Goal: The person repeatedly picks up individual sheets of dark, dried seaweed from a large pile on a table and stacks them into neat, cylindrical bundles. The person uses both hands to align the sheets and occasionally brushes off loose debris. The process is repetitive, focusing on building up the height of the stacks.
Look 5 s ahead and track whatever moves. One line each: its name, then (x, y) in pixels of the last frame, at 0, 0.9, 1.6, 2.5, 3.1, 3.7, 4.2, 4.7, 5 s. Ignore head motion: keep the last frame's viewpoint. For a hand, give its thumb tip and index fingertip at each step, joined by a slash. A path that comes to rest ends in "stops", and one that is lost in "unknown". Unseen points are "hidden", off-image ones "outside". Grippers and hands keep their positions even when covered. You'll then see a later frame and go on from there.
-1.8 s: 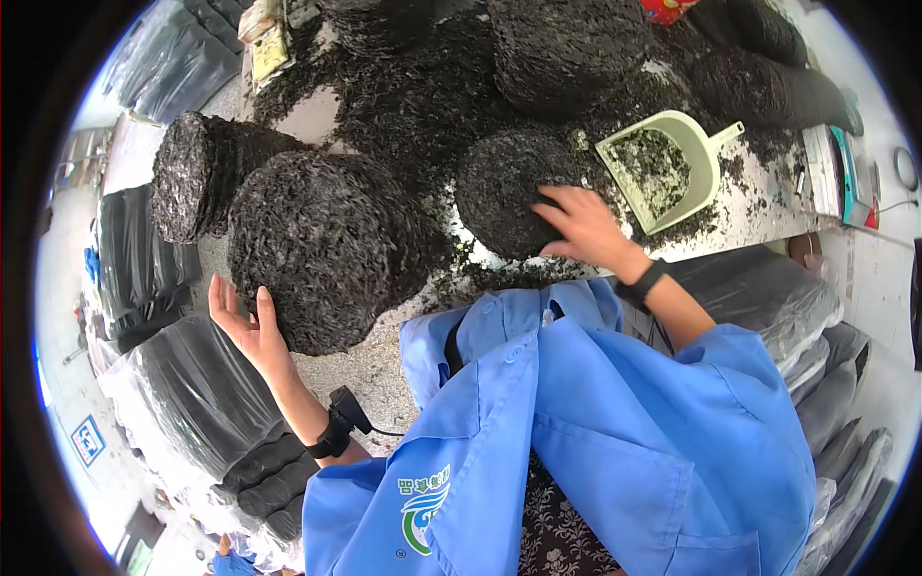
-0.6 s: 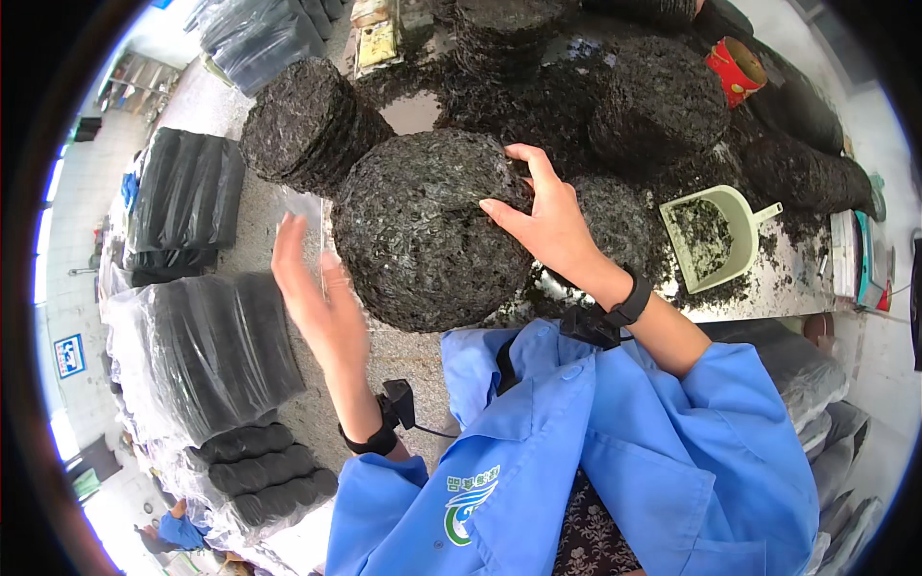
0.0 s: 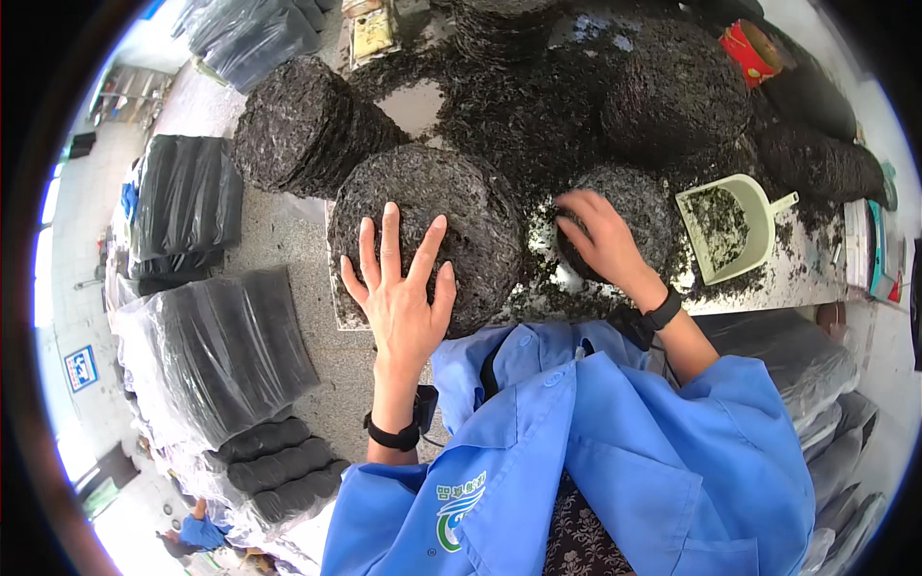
tall stack of seaweed discs: (425, 238) (403, 286) (461, 267) (448, 262) (456, 263) (348, 238) (317, 255) (326, 264) (326, 264)
left hand: (445, 266)/(440, 224) (333, 332)/(319, 295) (333, 308)/(358, 296) (326, 314)/(344, 300) (375, 319)/(367, 303) (367, 305)/(380, 284) (345, 307)/(360, 290) (401, 310)/(408, 313) (545, 249)/(517, 236)
right hand: (567, 225)/(564, 205) (524, 209)/(510, 235) (546, 166)/(534, 178) (548, 164)/(526, 179) (538, 185)/(531, 188) (317, 340)/(295, 291) (306, 357)/(271, 294) (668, 256)/(687, 238) (731, 261)/(728, 270)

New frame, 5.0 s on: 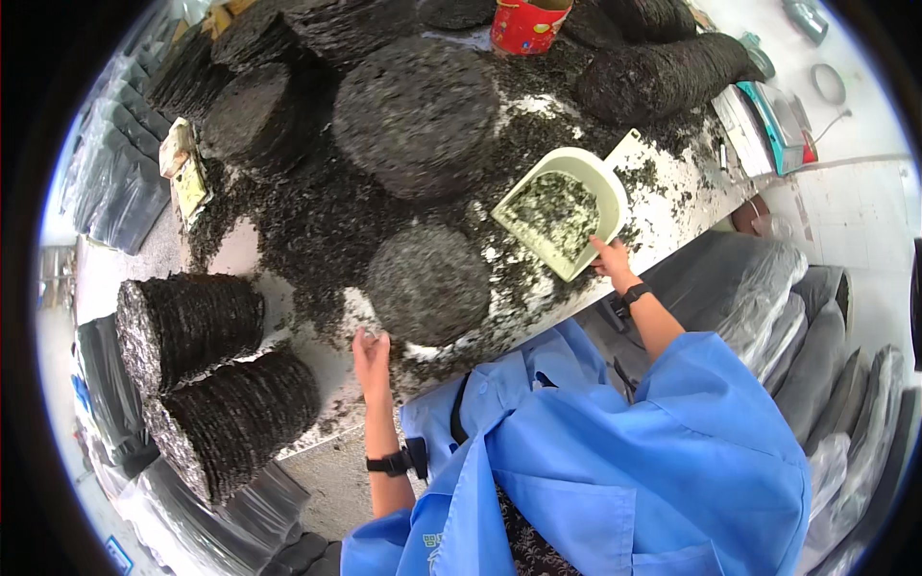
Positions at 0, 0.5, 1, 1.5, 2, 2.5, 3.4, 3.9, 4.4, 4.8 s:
pale green dustpan: (565, 212) (611, 192) (618, 189) stops
short stack of seaweed discs: (428, 284) (491, 245) hidden hidden hidden hidden (503, 261) stops
round seaweed sheet: hidden hidden (517, 248) (476, 295) (480, 268) (471, 273) (375, 327) (382, 331) hidden hidden
round seaweed sheet: hidden hidden hidden (514, 234) (507, 250) (544, 208) (491, 251) (491, 249) (418, 299) (379, 328)
left hand: (384, 336)/(363, 330) (462, 288)/(428, 302) (512, 279)/(469, 256) (481, 314)/(446, 278) (491, 298)/(441, 267) (450, 314)/(433, 280) (367, 362)/(357, 353) (382, 345)/(359, 339) (400, 340)/(377, 327) (383, 350)/(347, 348)
right hand: (593, 239)/(599, 246) (633, 225)/(629, 232) (548, 312)/(542, 255) (545, 300)/(532, 259) (526, 325)/(521, 272) (570, 231)/(566, 216) (526, 264)/(520, 236) (522, 257)/(507, 243) (504, 258)/(496, 244) (510, 290)/(489, 252)

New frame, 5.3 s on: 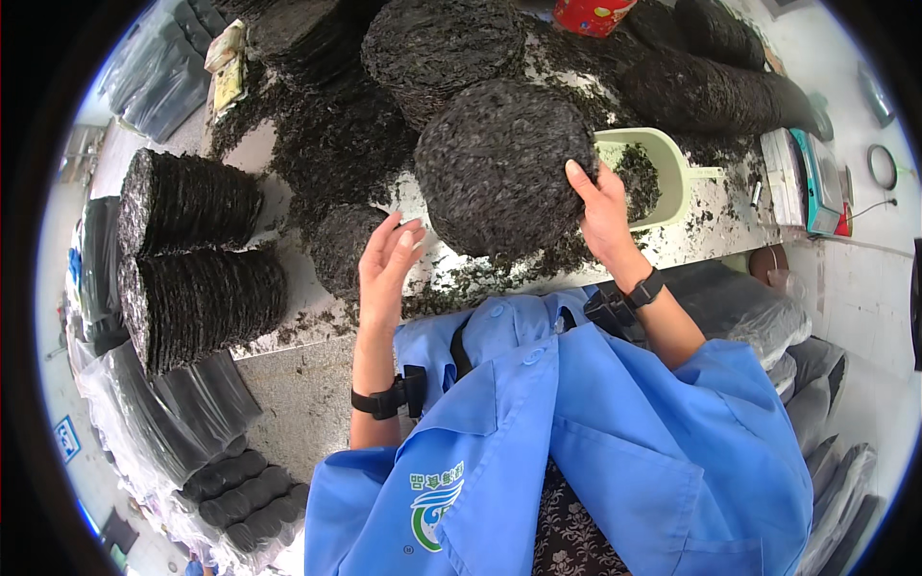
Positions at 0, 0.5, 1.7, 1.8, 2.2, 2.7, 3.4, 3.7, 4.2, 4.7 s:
round seaweed sheet: (506, 168) (370, 240) (345, 251) (345, 251) (345, 251) hidden hidden hidden hidden hidden
round seaweed sheet: hidden (487, 195) (475, 176) (434, 194) (411, 206) (353, 224) (366, 246) (366, 246) hidden hidden
round seaweed sheet: hidden hidden hidden hidden hidden (489, 192) (488, 170) (506, 172) (399, 221) (367, 249)
round seaweed sheet: hidden hidden hidden hidden hidden hidden hidden hidden (507, 194) (488, 187)
left hand: (406, 235)/(399, 214) (349, 270)/(338, 260) (391, 241)/(406, 227) (382, 242)/(424, 228) (402, 253)/(412, 244) (362, 270)/(357, 258) (388, 295)/(383, 265) (428, 239)/(414, 217) (373, 259)/(358, 247) (374, 265)/(371, 251)
right hand: (573, 163)/(564, 150) (492, 233)/(490, 203) (525, 189)/(519, 178) (494, 228)/(487, 211) (457, 259)/(454, 246) (580, 170)/(579, 161) (522, 208)/(515, 186) (574, 162)/(560, 157) (523, 198)/(553, 164) (536, 204)/(554, 200)

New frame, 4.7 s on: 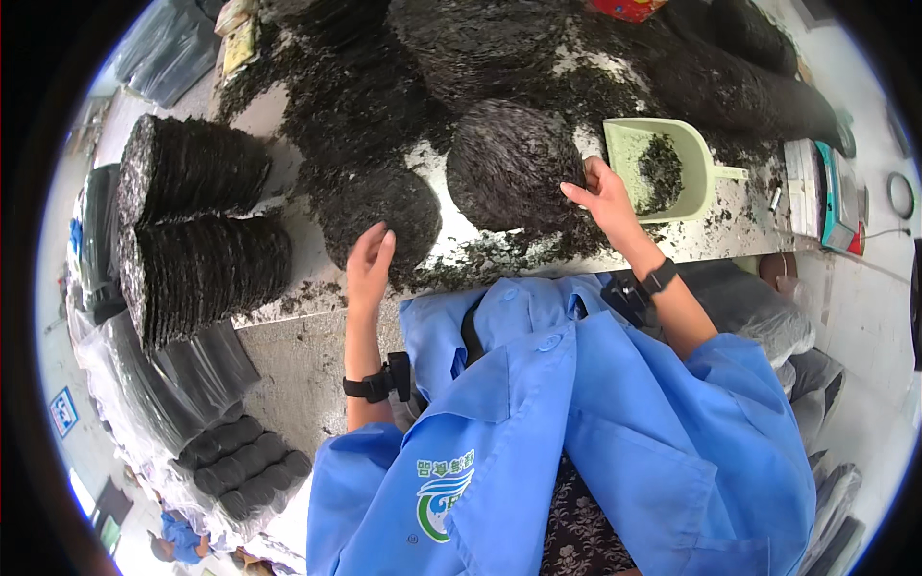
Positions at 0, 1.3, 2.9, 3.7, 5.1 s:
round seaweed sheet: (513, 164) (362, 186) (349, 213) (393, 220) hidden
round seaweed sheet: hidden (504, 172) (504, 172) (513, 129) (390, 215)
round seaweed sheet: hidden hidden hidden (507, 176) (523, 150)
right hand: (562, 187)/(580, 184) (427, 221)/(427, 233) (615, 181)/(623, 159) (562, 171)/(563, 155) (571, 205)/(561, 175)

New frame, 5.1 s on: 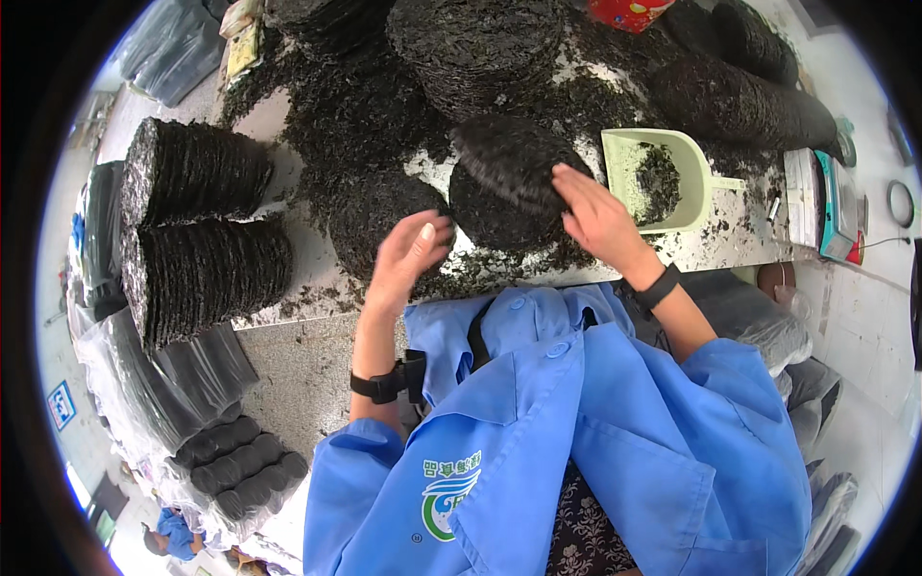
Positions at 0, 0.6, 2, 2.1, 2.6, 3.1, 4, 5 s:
short stack of seaweed discs: (501, 213) hidden (506, 194) (502, 193) (498, 194) (515, 201) (526, 192) (391, 224)
round seaweed sheet: (516, 163) (469, 188) hidden hidden hidden hidden hidden hidden
round seaweed sheet: hidden (587, 134) (379, 222) (380, 225) hidden hidden hidden hidden
thin bunch of seaweed sheets: hidden hidden hidden hidden hidden (538, 179) (702, 185) (400, 218)
left hand: (424, 230)/(432, 215) (431, 249)/(427, 202) (385, 250)/(368, 220) (396, 257)/(385, 230) (438, 215)/(475, 197) (456, 259)/(476, 201) (438, 245)/(468, 185) (410, 290)/(401, 235)
right hand: (564, 217)/(554, 187) (632, 188)/(633, 168) (525, 198)/(567, 173) (522, 199)/(561, 180) (511, 280)/(532, 233) (562, 267)/(579, 214) (734, 218)/(767, 220) (421, 318)/(426, 243)

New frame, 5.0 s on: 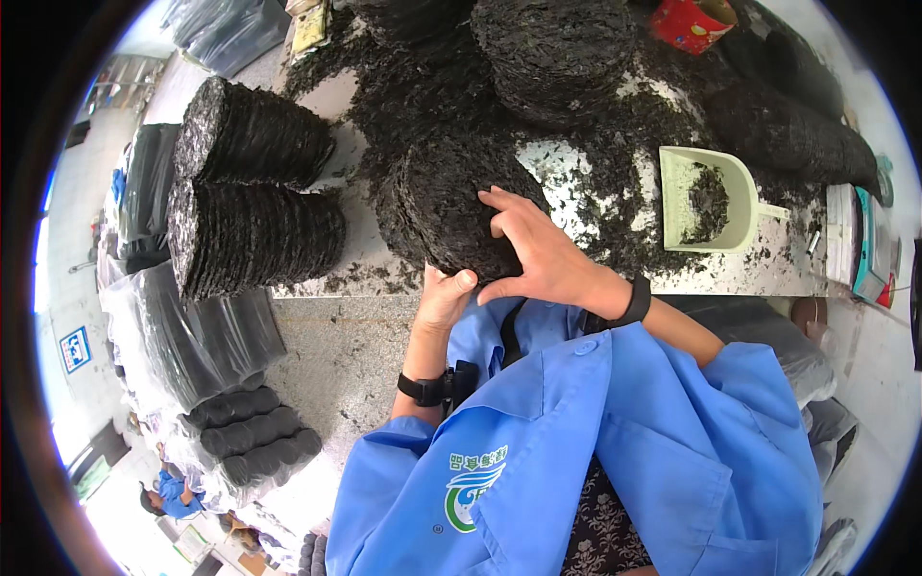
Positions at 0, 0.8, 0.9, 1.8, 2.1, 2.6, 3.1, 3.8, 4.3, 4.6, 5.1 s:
short stack of seaweed discs: (464, 206) (325, 255) (320, 257) (439, 217) (451, 213) (502, 215) (451, 190) (433, 233) (439, 204) stops
thick stack of seaweed discs: (553, 58) (553, 58) (553, 58) (553, 58) (553, 58) (553, 58) (553, 58) (553, 58) (559, 32) (594, 63) (618, 151)
thin bunch of seaweed sheets: (473, 202) (502, 188) (459, 211) (607, 146) (620, 160) (529, 197) (617, 179) (434, 221) (439, 201) stops
left hand: (475, 272)/(469, 219) (312, 329)/(310, 288) (307, 337)/(303, 297) (395, 283)/(399, 234) (397, 281)/(404, 229) (502, 256)/(459, 201) (438, 254)/(425, 221) (400, 243)/(356, 223) (438, 234)/(426, 215) (457, 206)/(439, 185) (511, 135)/(530, 137)
right hand: (481, 301)/(496, 228) (560, 179)/(554, 164) (515, 185)/(519, 165) (675, 166)/(666, 150) (694, 177)/(701, 153) (536, 276)/(547, 203) (679, 189)/(692, 156) (502, 206)/(489, 168) (540, 87)/(532, 29) (629, 129)/(593, 83) (671, 203)/(646, 190)

